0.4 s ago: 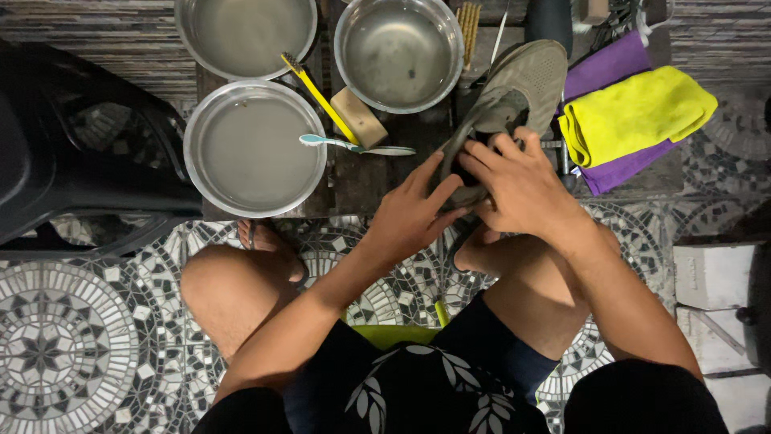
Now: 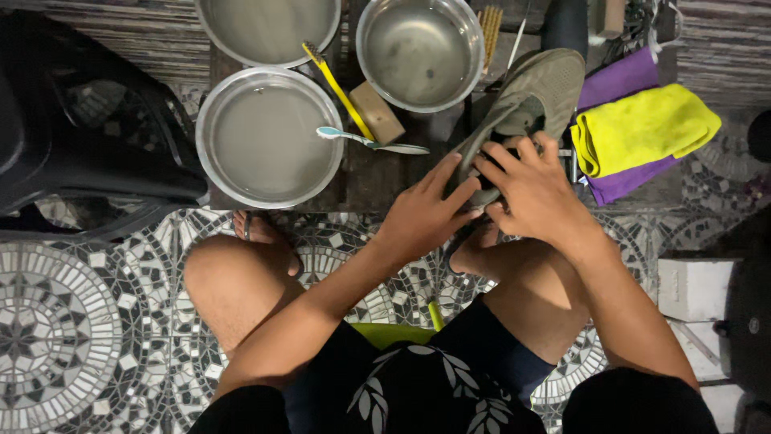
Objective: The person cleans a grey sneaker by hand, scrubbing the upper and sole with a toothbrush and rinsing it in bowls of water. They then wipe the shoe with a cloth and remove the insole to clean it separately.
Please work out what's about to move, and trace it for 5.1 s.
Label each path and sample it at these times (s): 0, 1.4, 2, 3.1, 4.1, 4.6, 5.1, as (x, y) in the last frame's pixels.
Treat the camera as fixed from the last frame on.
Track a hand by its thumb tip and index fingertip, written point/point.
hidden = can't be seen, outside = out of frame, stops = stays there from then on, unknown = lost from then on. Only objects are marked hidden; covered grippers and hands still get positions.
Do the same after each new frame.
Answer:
grey sneaker: (520, 121) (534, 127) (538, 130) (561, 122) (532, 116) (517, 125) (533, 124)
black insole with white underside: hidden hidden (505, 185) (548, 198) (523, 203) (548, 240) (485, 197)
left hand: (478, 211)/(478, 179) (475, 208)/(478, 185) (463, 207)/(480, 207) (484, 205)/(488, 166) (472, 195)/(479, 160) (474, 193)/(470, 161) (468, 196)/(492, 233)
right hand: (494, 208)/(481, 164) (498, 200)/(490, 169) (525, 180)/(515, 182) (542, 202)/(513, 218) (501, 301)/(502, 219) (506, 306)/(503, 307) (446, 332)/(430, 306)

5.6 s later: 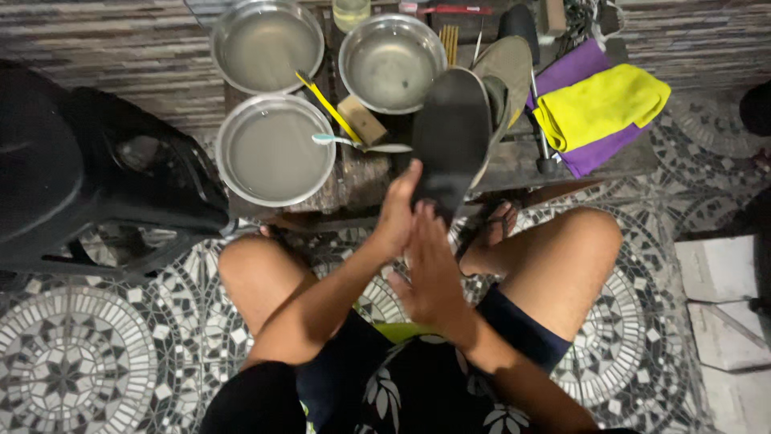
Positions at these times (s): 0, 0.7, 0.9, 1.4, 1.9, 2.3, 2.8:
black insole with white underside: (448, 157) (425, 155) (417, 151) (419, 143) (624, 95) outside outside
left hand: (420, 158)/(424, 162) (402, 157)/(413, 181) (392, 151)/(401, 178) (411, 157)/(406, 165) (472, 221)/(476, 209) (476, 216)/(475, 207) (465, 199)/(465, 195)
right hand: (390, 268)/(410, 214) (421, 253)/(420, 270) (416, 269)/(435, 244) (462, 225)/(468, 215) (714, 44)/(713, 39) outside outside

